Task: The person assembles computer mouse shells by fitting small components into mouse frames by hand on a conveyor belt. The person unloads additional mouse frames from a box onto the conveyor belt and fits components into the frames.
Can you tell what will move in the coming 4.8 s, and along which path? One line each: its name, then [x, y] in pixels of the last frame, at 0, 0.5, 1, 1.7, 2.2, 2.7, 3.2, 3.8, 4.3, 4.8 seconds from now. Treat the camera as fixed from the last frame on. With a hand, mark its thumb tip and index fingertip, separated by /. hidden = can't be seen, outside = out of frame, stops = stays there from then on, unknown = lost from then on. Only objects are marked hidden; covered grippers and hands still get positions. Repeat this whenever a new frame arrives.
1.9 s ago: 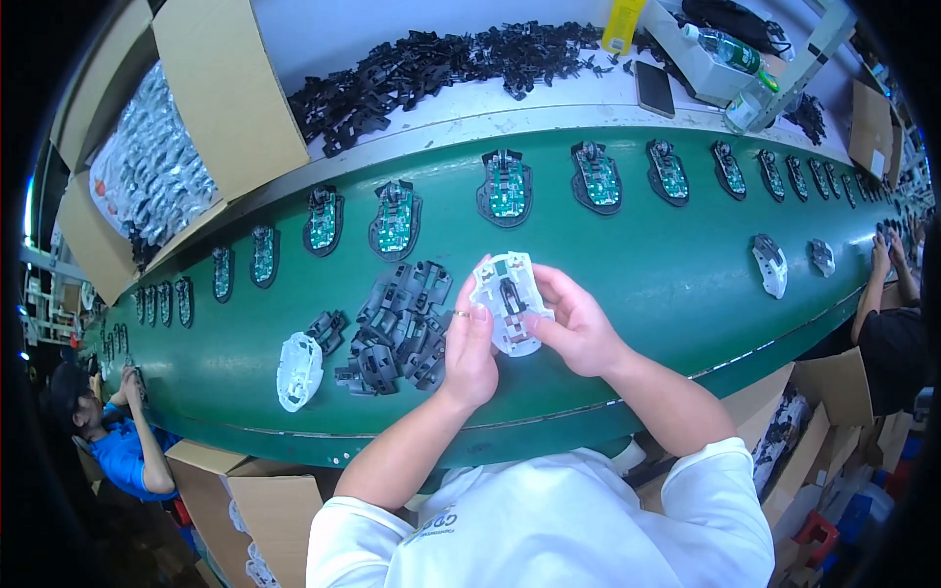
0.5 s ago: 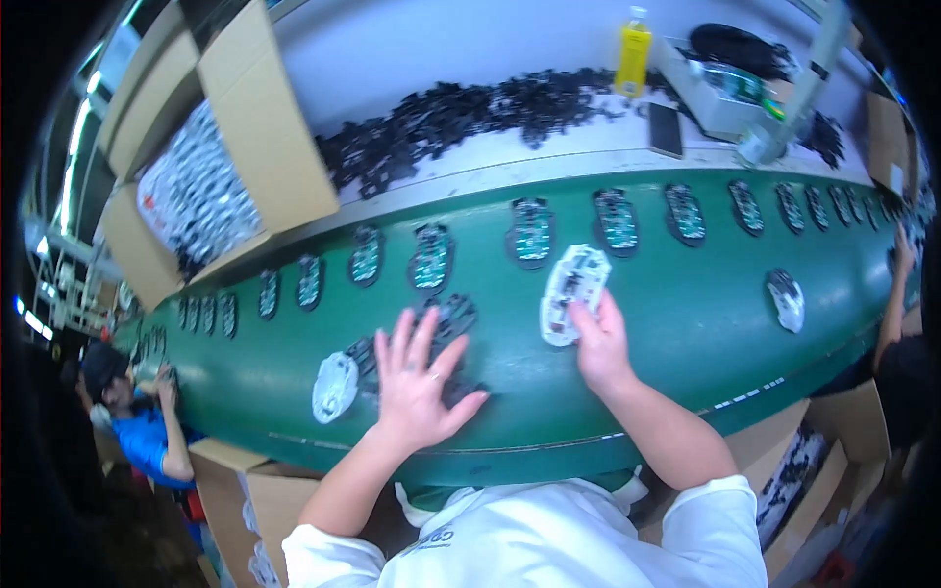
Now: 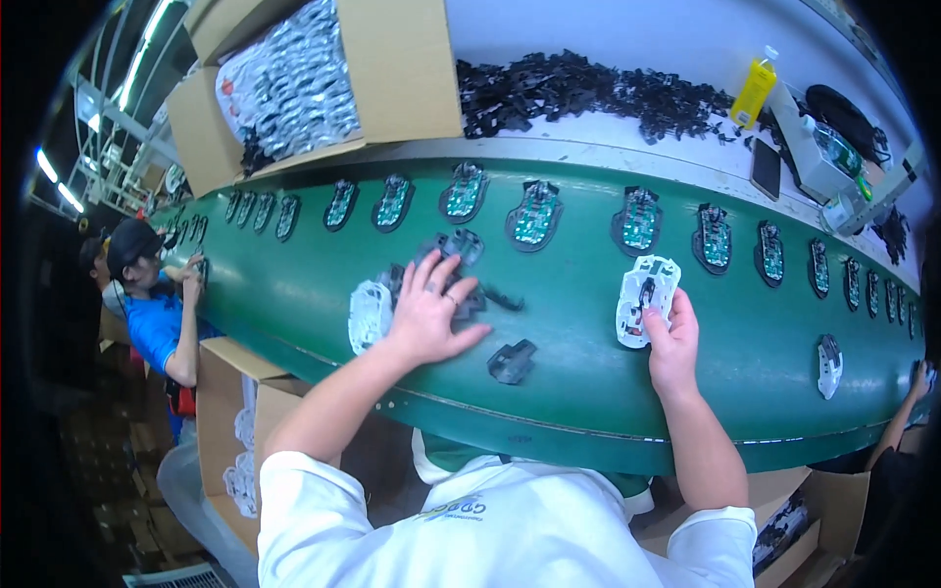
white mouse frame: [645, 301] [626, 309] [579, 317] [326, 381] [461, 330] [545, 299] [542, 317] [536, 321] [532, 322] [527, 315]
black button cover: [503, 300] [503, 300] [503, 300] [503, 300] [548, 306] [613, 300] [565, 315] [554, 314] [549, 315] [542, 308]
left hand: [482, 328]/[471, 282] [557, 368]/[542, 312] [574, 372]/[537, 295] [300, 395]/[319, 340] [426, 307]/[499, 296] [530, 291]/[561, 290] [533, 296]/[553, 323] [530, 300]/[543, 332] [526, 299]/[545, 325] [516, 297]/[533, 315]
right hand: [648, 306]/[650, 283] [624, 318]/[626, 286] [584, 319]/[585, 290] [388, 343]/[368, 328] [578, 312]/[554, 292] [605, 331]/[613, 275] [568, 345]/[579, 283] [541, 346]/[558, 274] [531, 347]/[546, 289] [521, 339]/[546, 288]

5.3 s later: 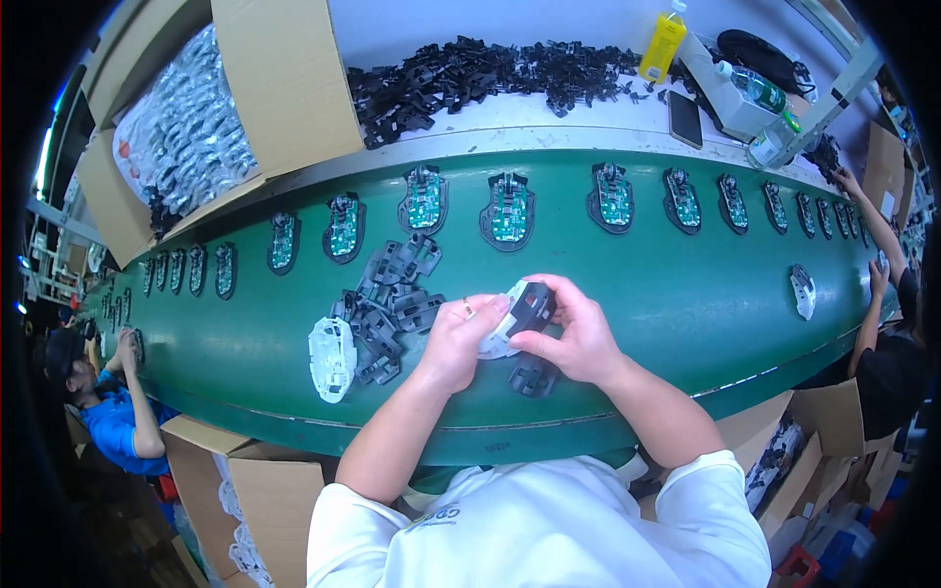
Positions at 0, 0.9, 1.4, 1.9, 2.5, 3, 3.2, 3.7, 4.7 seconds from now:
white mouse frame: [512, 319] [497, 328] [493, 315] [428, 348] [483, 334] [645, 287] [688, 323] [534, 361] [690, 294]
black button cover: [531, 310] [508, 317] [498, 303] [429, 325] [485, 325] [661, 263] [717, 308] [550, 370] [693, 272]
left hand: [499, 302]/[518, 314] [501, 299]/[499, 307] [472, 290]/[481, 289] [432, 289]/[458, 340] [454, 312]/[472, 306] [486, 347]/[484, 312] [484, 344]/[485, 316] [532, 356]/[538, 337] [423, 380]/[410, 343]
right hand: [512, 343]/[524, 286] [519, 315]/[501, 315] [526, 303]/[503, 294] [522, 321]/[505, 309] [523, 321]/[500, 312] [681, 242]/[655, 247] [733, 290]/[706, 280] [558, 372]/[559, 341] [701, 278]/[709, 253]

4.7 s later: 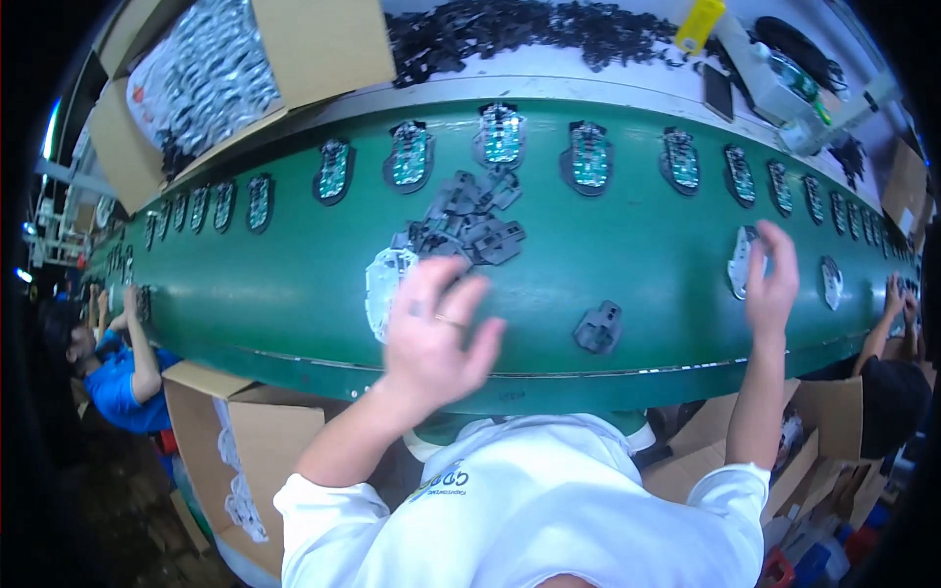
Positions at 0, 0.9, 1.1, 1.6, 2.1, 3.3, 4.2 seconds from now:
white mouse frame: [388, 291] [524, 267] [522, 265] [529, 267] [524, 293] [504, 332] [694, 280]
black button cover: [598, 328] [627, 249] [611, 225] [557, 257] [549, 286] [525, 339] [690, 259]
left hand: [492, 324]/[485, 283] [496, 233]/[557, 236] [503, 241]/[549, 233] [526, 260]/[542, 226] [535, 282]/[542, 229] [529, 341]/[523, 331] [502, 294]/[500, 204]
right hand: [752, 248]/[760, 226] [642, 283]/[615, 237] [618, 266]/[613, 210] [555, 303]/[566, 246] [547, 318]/[559, 237] [543, 360]/[536, 338] [575, 259]/[585, 202]

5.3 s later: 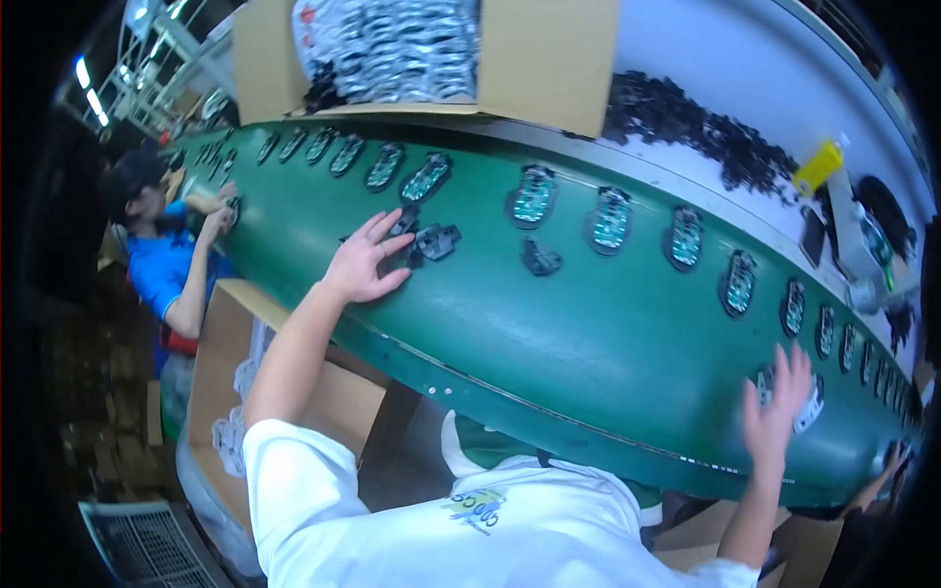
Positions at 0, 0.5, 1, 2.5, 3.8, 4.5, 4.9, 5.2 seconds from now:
white mouse frame: [765, 391] [693, 386] hidden [600, 289] [606, 297] [578, 274] [571, 266] [582, 269]
pile of black button covers: [409, 243] [383, 254] stops
black button cover: [766, 378] [696, 363] hidden hidden hidden hidden hidden hidden
black button cover: [541, 257] [537, 253] [532, 249] [433, 231] stops
small black plastic insert: hidden hidden hidden [755, 183] [669, 317] [593, 290] [575, 284] [582, 286]
left hand: [406, 275]/[413, 240] [573, 307]/[582, 271] [528, 312]/[537, 266] [617, 328]/[623, 260] [605, 331]/[607, 267] [598, 313]/[585, 254] [592, 308]/[575, 244] [597, 308]/[579, 246]
right hand: [741, 390]/[768, 350] [684, 410]/[737, 367] unknown

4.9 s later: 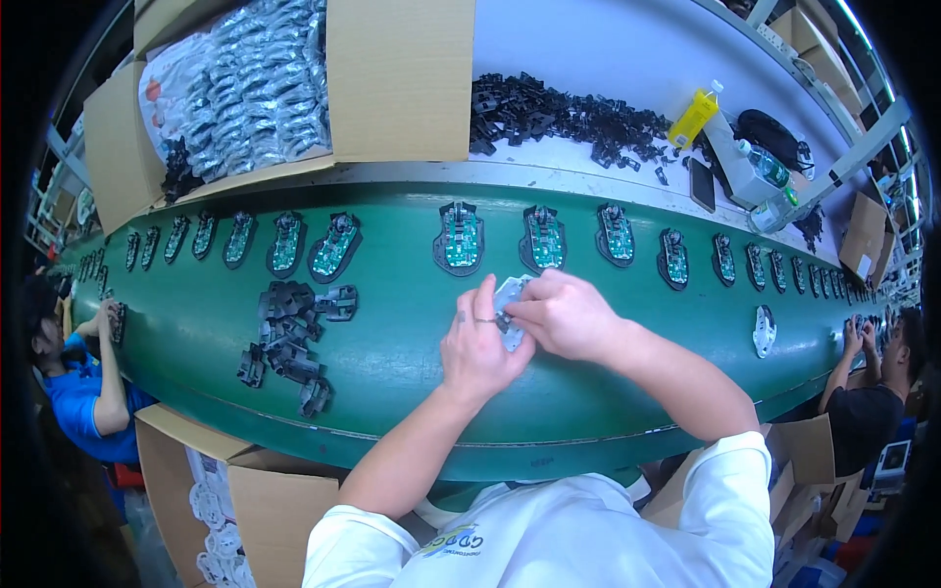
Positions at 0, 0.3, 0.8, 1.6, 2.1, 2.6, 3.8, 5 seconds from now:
white mouse frame: [510, 310] [517, 312] [540, 331] [509, 335] [532, 337] [742, 339] hidden hidden
small black plastic insert: [504, 318] [511, 317] [541, 323] [513, 328] [533, 331] hidden hidden hidden
left hand: [527, 334]/[492, 277] [531, 333]/[496, 278] [525, 351]/[523, 305] [499, 327]/[510, 315] [512, 327]/[520, 312] [504, 333]/[519, 339] [289, 578]/[290, 573] [246, 560]/[221, 557]
right hand: [525, 325]/[520, 316] [535, 329]/[524, 312] [547, 337]/[552, 287] [517, 344]/[521, 313] [536, 330]/[523, 317] [730, 340]/[758, 324] [567, 452]/[531, 426] [545, 484]/[527, 436]

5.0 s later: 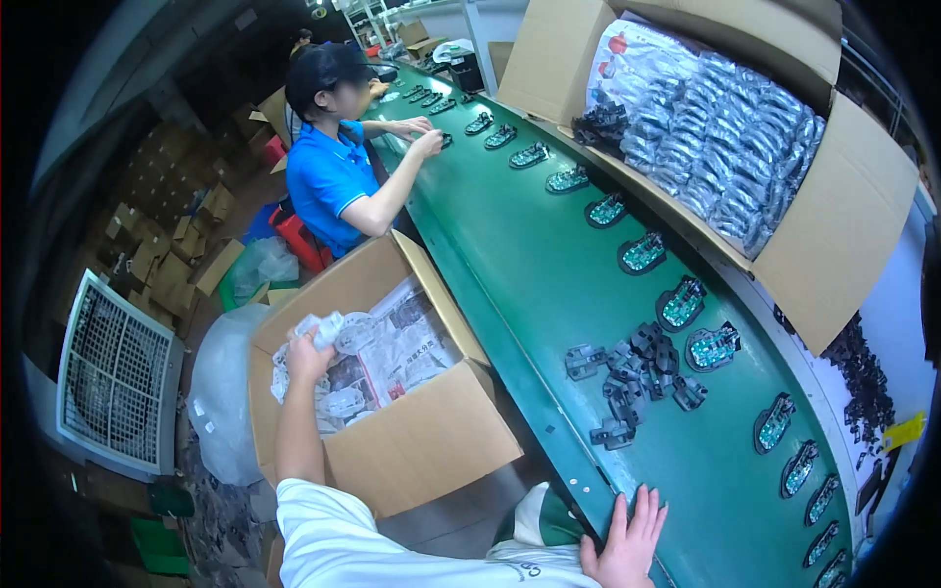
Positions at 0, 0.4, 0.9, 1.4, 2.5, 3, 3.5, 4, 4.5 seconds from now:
bunch of white mouse frames: [319, 329] [494, 261] [520, 258] stops
bunch of white mouse frames: hidden hidden hidden [356, 327] [500, 213] [516, 237] stops
left hand: [330, 349]/[315, 326] [483, 292]/[494, 251] [519, 296]/[504, 248] [360, 349]/[348, 315] [468, 227]/[463, 183] [481, 214]/[469, 194] [346, 410]/[341, 390] [376, 428]/[376, 410] [364, 320]/[359, 304]
right hand: [585, 539]/[624, 497] [586, 535]/[621, 496] [591, 535]/[615, 503] [596, 532]/[599, 515] [583, 524]/[583, 517] [583, 523]/[591, 512] [587, 523]/[587, 520] [599, 512]/[598, 509] [596, 516]/[595, 513]

